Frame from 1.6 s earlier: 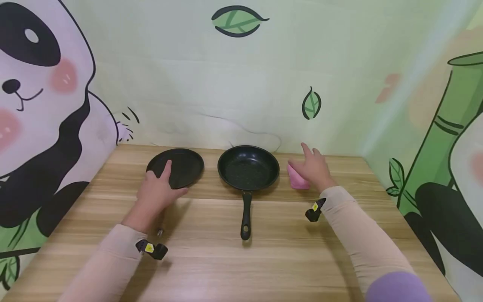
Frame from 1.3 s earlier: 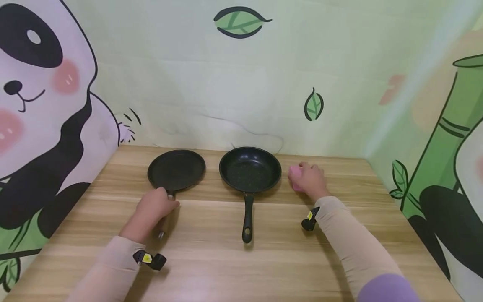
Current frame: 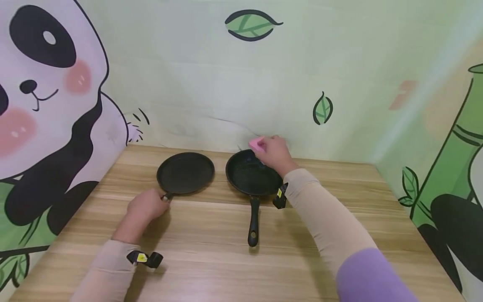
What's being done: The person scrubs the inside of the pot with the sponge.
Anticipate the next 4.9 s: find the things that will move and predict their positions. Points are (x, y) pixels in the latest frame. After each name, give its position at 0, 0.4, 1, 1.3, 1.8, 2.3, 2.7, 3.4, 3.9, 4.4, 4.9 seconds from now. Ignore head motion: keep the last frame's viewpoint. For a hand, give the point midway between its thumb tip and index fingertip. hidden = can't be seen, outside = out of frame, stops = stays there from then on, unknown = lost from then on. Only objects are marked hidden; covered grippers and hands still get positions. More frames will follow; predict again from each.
pink sponge: (257, 145) (222, 156) (191, 181) (181, 183) (173, 181) (175, 183) (176, 183) (203, 178) (210, 173) stops
right hand: (253, 148) (222, 159) (195, 182) (184, 184) (175, 185) (176, 185) (180, 185) (203, 181) (210, 170) stops

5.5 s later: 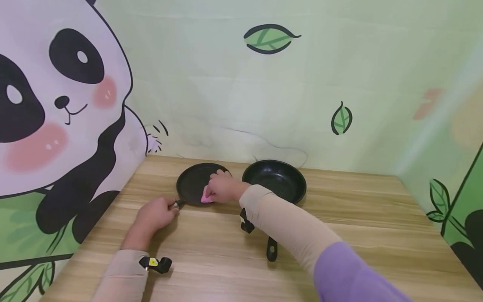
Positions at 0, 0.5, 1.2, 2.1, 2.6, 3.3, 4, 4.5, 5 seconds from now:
pink sponge: (208, 195) (189, 190) (199, 198) (221, 188) (217, 178) (211, 173) (199, 174) (189, 184) (194, 194)
right hand: (208, 194) (189, 192) (202, 196) (222, 185) (218, 176) (213, 172) (204, 173) (194, 181) (200, 190)

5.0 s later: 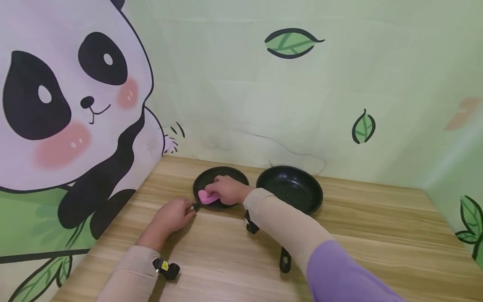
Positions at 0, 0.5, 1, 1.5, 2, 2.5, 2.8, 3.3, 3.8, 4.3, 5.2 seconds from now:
pink sponge: (207, 196) (202, 194) (204, 182) (225, 176) (237, 187) (229, 202) (210, 201) (200, 189) (219, 202) (200, 186) (224, 191)
right hand: (213, 193) (205, 191) (209, 180) (226, 173) (237, 182) (229, 196) (213, 196) (204, 186) (220, 198) (206, 185) (227, 188)

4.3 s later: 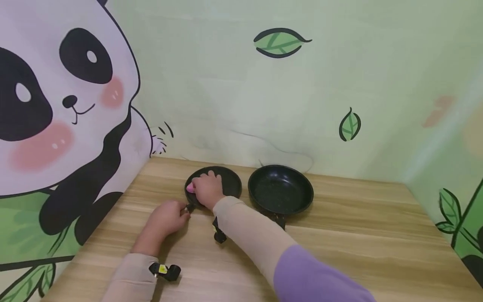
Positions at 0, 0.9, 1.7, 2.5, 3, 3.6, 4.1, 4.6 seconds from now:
pink sponge: (191, 187) (215, 192) (211, 199) (221, 195) (213, 182) (218, 177) (201, 185) hidden
right hand: (197, 186) (218, 188) (216, 195) (221, 192) (214, 183) (220, 177) (205, 184) unknown

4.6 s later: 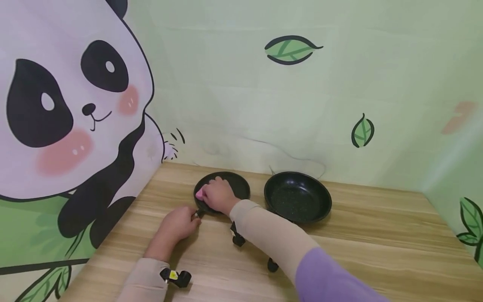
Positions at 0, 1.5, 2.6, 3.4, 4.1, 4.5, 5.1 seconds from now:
pink sponge: hidden (230, 184) (205, 198) (238, 195) (238, 181) (253, 168) (286, 158)

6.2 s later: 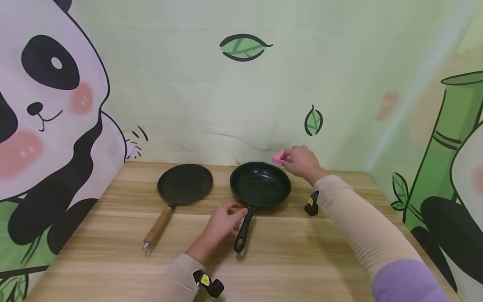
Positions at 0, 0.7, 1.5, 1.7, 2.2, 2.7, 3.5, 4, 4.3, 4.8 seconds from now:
pink sponge: (279, 157) (279, 168) (279, 185) (280, 187) (278, 193) (269, 201) (255, 201) (275, 197) (276, 193) (278, 186)
left hand: (242, 203) (249, 210) (249, 211) (248, 211) stops
right hand: (276, 161) (275, 170) (275, 185) (273, 187) (272, 190) (267, 196) (257, 197) (270, 190) (272, 186) (274, 184)

